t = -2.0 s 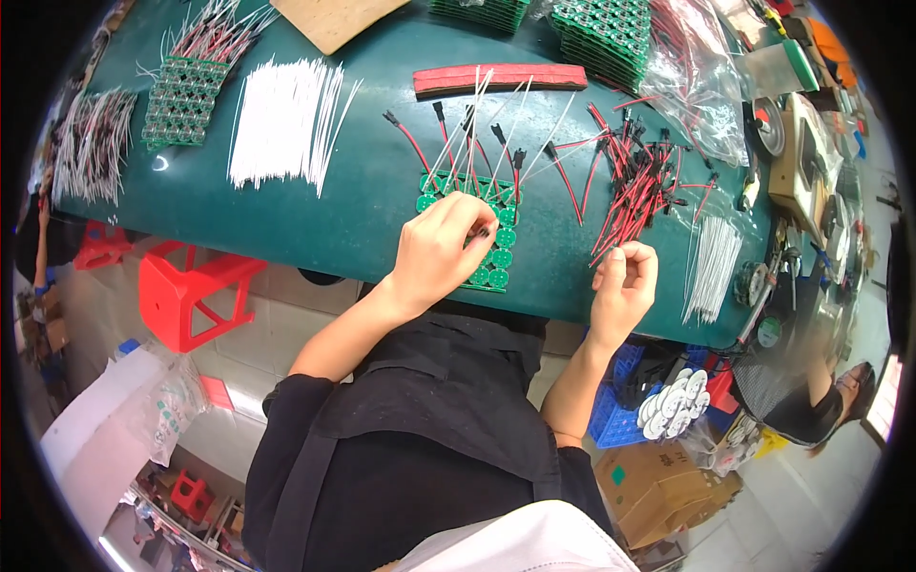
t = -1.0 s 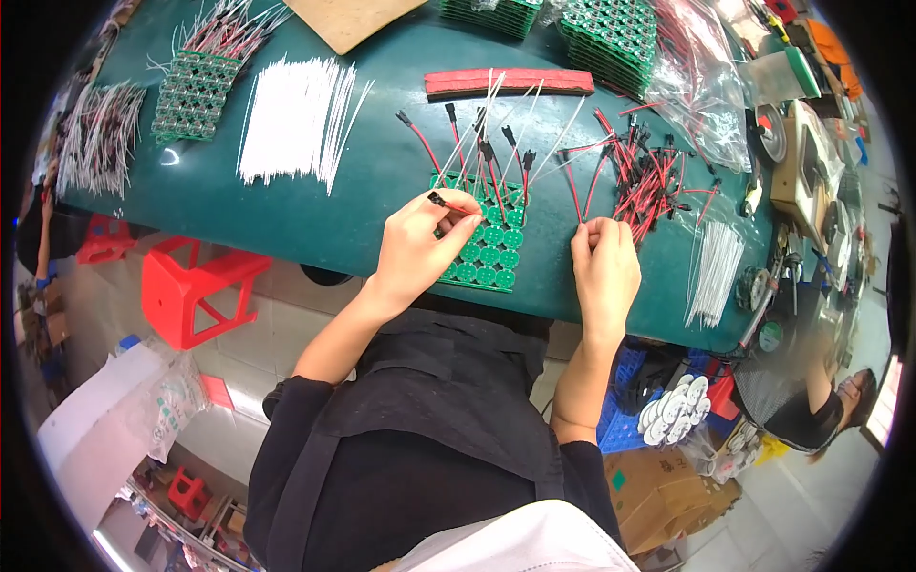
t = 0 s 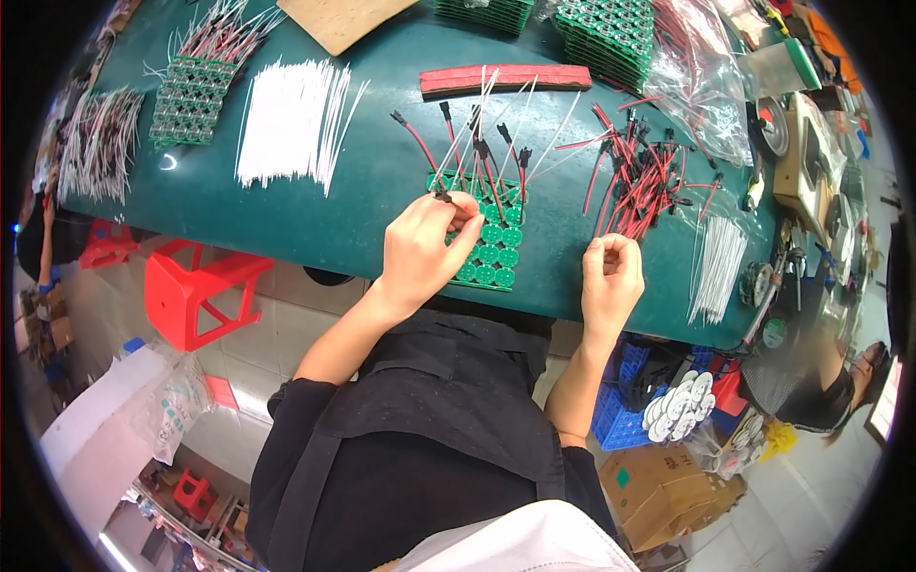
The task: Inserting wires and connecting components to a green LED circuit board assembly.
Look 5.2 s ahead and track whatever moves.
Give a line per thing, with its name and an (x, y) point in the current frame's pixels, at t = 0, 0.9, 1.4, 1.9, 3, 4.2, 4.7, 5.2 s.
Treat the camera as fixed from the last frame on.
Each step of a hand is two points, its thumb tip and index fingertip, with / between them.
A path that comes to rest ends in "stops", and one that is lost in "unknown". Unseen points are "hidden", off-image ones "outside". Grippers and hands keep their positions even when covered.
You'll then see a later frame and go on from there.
red-black connector wire: (492, 183) (491, 194) (474, 214) (469, 213) (481, 212) (497, 182) stops
red-black connector wire: (451, 202) (466, 172) stops
red-black connector wire: (607, 200) (612, 209) (615, 215) hidden (616, 214) (565, 225) (424, 209) (432, 211)
left hand: (474, 217)/(468, 210) (501, 212)/(491, 203) (490, 223)/(488, 211) (487, 219)/(483, 207) (487, 217)/(485, 210) (500, 231)/(492, 209) (457, 218)/(455, 203) (455, 214)/(453, 202)

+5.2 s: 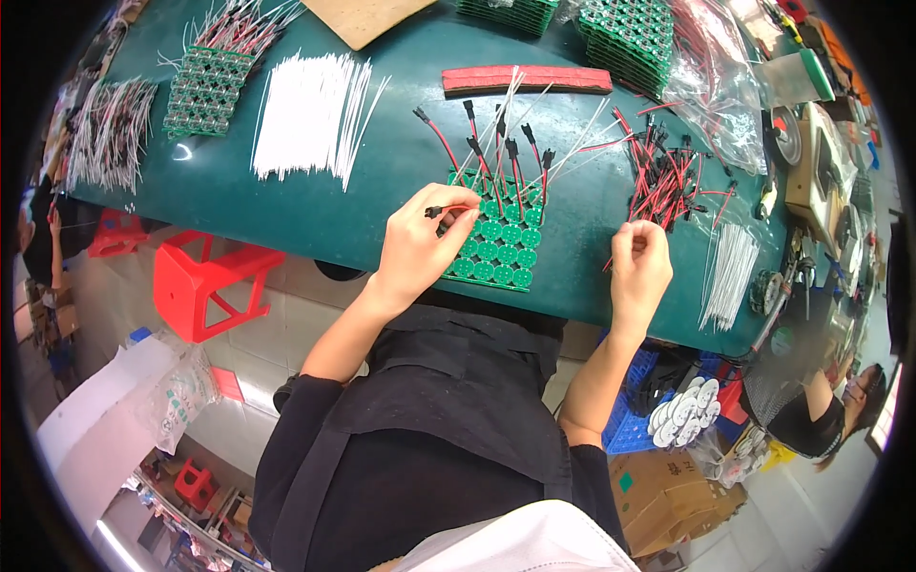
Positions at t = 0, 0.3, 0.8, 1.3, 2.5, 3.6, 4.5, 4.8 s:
red-black connector wire: (452, 209) (456, 212) (461, 212) (458, 208) (470, 172) stops
red-black connector wire: (644, 219) (658, 239) (697, 252) (668, 255) (488, 263) (444, 219) (427, 205) (429, 206)
left hand: (474, 213)/(472, 201) (473, 213)/(471, 204) (472, 212)/(468, 209) (472, 212)/(467, 205) (499, 271)/(502, 252) (485, 246)/(465, 233) (449, 208)/(445, 200) (449, 208)/(444, 203)
right hand: (622, 225)/(629, 232) (655, 250)/(660, 239) (658, 264)/(658, 251) (611, 264)/(613, 270) (507, 271)/(516, 269) (525, 282)/(536, 265) (721, 291)/(733, 284) (724, 291)/(732, 287)

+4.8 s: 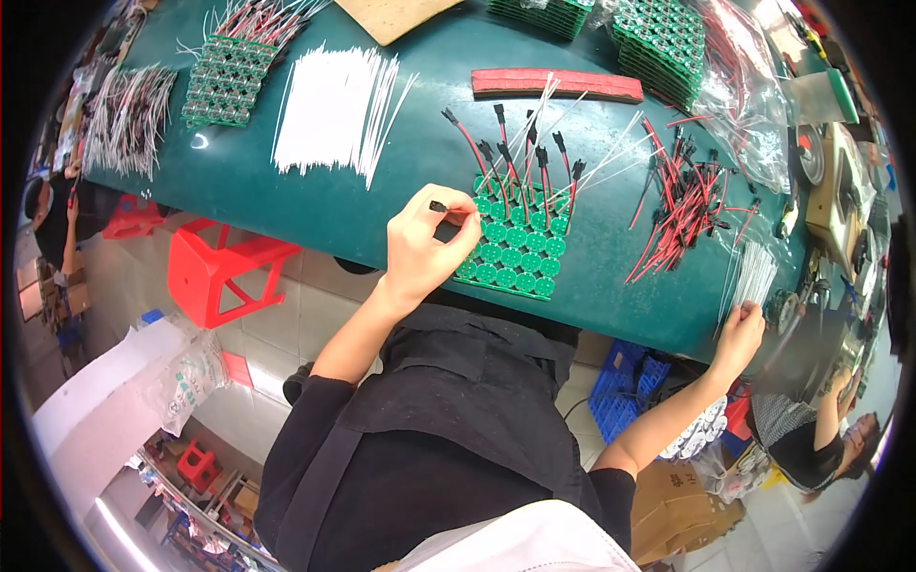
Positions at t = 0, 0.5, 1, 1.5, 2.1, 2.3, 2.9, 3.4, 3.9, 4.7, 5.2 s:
red-black connector wire: (454, 210) (458, 208) (481, 160) stops
bunch of thin white wires: (746, 280) (747, 282) (749, 282) (757, 280) (783, 321) (731, 311) (652, 287) (633, 272) (663, 290) (616, 261) (555, 216)
bunch of white wires: hidden hidden hidden (304, 115) (309, 106) (297, 98) (401, 179) (554, 315) (407, 201) (414, 190) (439, 195)
left hand: (473, 212)/(468, 207) (476, 213)/(472, 210) (488, 210)/(477, 186) (342, 116)/(322, 123) (324, 109)/(322, 118) (317, 126)/(319, 120) (417, 205)/(420, 193) (544, 330)/(554, 315) (441, 213)/(439, 204) (447, 213)/(445, 201) (462, 214)/(462, 201)
right hand: (739, 308)/(748, 304) (742, 310)/(749, 304) (744, 310)/(749, 308) (750, 313)/(755, 311) (759, 321)/(760, 314) (711, 313)/(712, 306) (629, 287)/(630, 283) (605, 287)/(602, 275) (621, 268)/(626, 262) (553, 250)/(560, 243) (494, 218)/(502, 213)

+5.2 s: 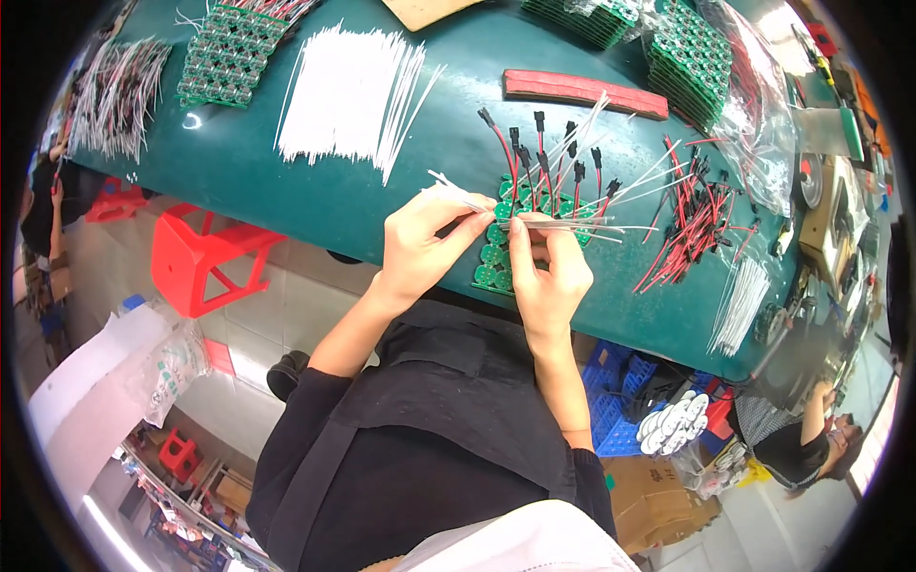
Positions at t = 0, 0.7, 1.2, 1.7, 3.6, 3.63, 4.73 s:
bunch of thin white wires: (575, 225) (602, 231) (594, 232) (599, 200) (617, 239) (618, 239) (631, 249)
bunch of white wires: (462, 196) (521, 185) (484, 212) (482, 208) (547, 211) (547, 211) (553, 226)
left hand: (482, 216)/(484, 204) (489, 219)/(498, 196) (502, 226)/(501, 212) (503, 221)/(500, 208) (543, 238)/(542, 225) (542, 237)/(541, 224) (557, 241)/(564, 219)
right hand: (515, 223)/(524, 219) (547, 232)/(553, 226) (540, 233)/(550, 234) (539, 231)/(547, 223) (573, 238)/(583, 235) (572, 237)/(582, 235) (583, 242)/(594, 240)

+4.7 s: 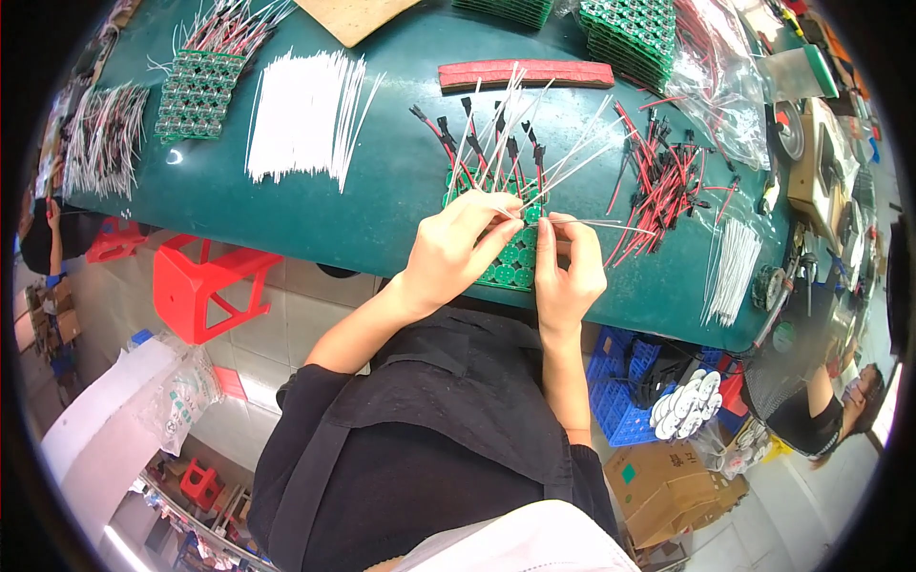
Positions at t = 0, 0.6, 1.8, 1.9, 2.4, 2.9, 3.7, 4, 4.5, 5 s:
bunch of thin white wires: (595, 223) (587, 219) (569, 170) stops
bunch of white wires: (501, 209) (519, 202) (549, 194) (550, 192) (561, 157) stops
red-black connector wire: (617, 180) (617, 180) (617, 180) (620, 176) (623, 246) (507, 239) (506, 219) (509, 219) (542, 190) (542, 190)
red-black connector wire: hidden hidden hidden hidden hidden (626, 207) (645, 215) (647, 218) (576, 284) (484, 232)
left hand: (513, 225)/(514, 201) (518, 226)/(518, 213) (517, 237)/(517, 201) (520, 238)/(523, 200) (528, 291)/(525, 268) (526, 267)/(527, 252) (522, 224)/(522, 214) (523, 224)/(523, 215) (530, 224)/(531, 206) (507, 230)/(511, 220)
right hand: (544, 223)/(554, 219) (547, 226)/(560, 212) (607, 205)/(624, 204) (610, 204)/(626, 210) (612, 264)/(610, 268) (527, 271)/(538, 270) (654, 217)/(664, 215) (659, 235)/(662, 229) (574, 280)/(567, 297) (638, 231)/(637, 223)

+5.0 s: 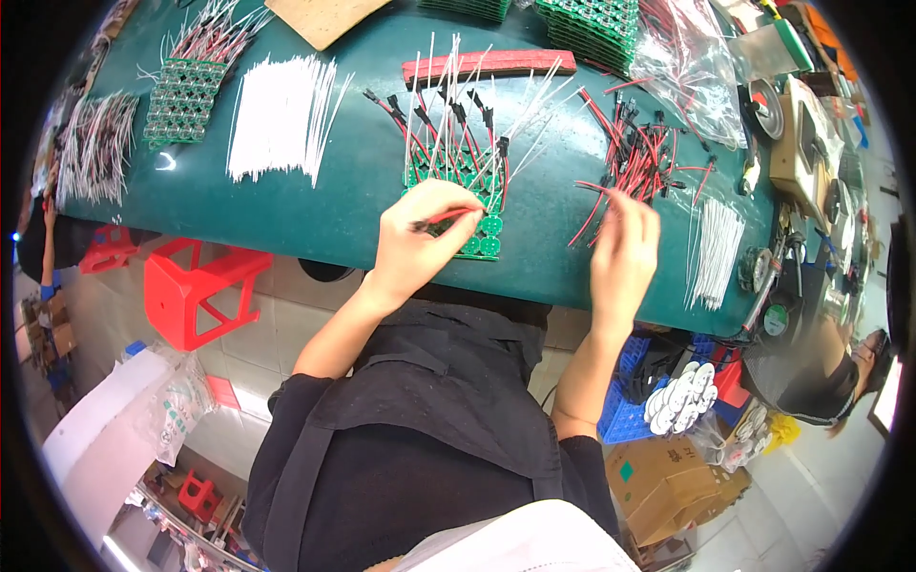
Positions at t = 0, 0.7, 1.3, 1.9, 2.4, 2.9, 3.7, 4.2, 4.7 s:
red-black connector wire: (448, 216) (450, 211) (476, 166) stops
red-black connector wire: hidden (637, 210) (587, 240) (426, 207) (430, 204) (445, 188) (461, 165) stops
red-black connector wire: hidden hidden hidden hidden (629, 198) (625, 206) (388, 198) (403, 202) (408, 206)
left hand: (474, 216)/(478, 205) (470, 210)/(467, 202) (480, 208)/(470, 196) (461, 218)/(461, 204) (450, 207)/(448, 197) (457, 206)/(452, 200) (430, 208)/(426, 198) stops
right hand: (610, 213)/(609, 205) (640, 218)/(644, 207) (579, 253)/(577, 242) (579, 218)/(585, 202) (626, 217)/(633, 215) (610, 228)/(618, 238) (580, 170)/(582, 163) (568, 221)/(590, 222) (582, 235)/(591, 241)

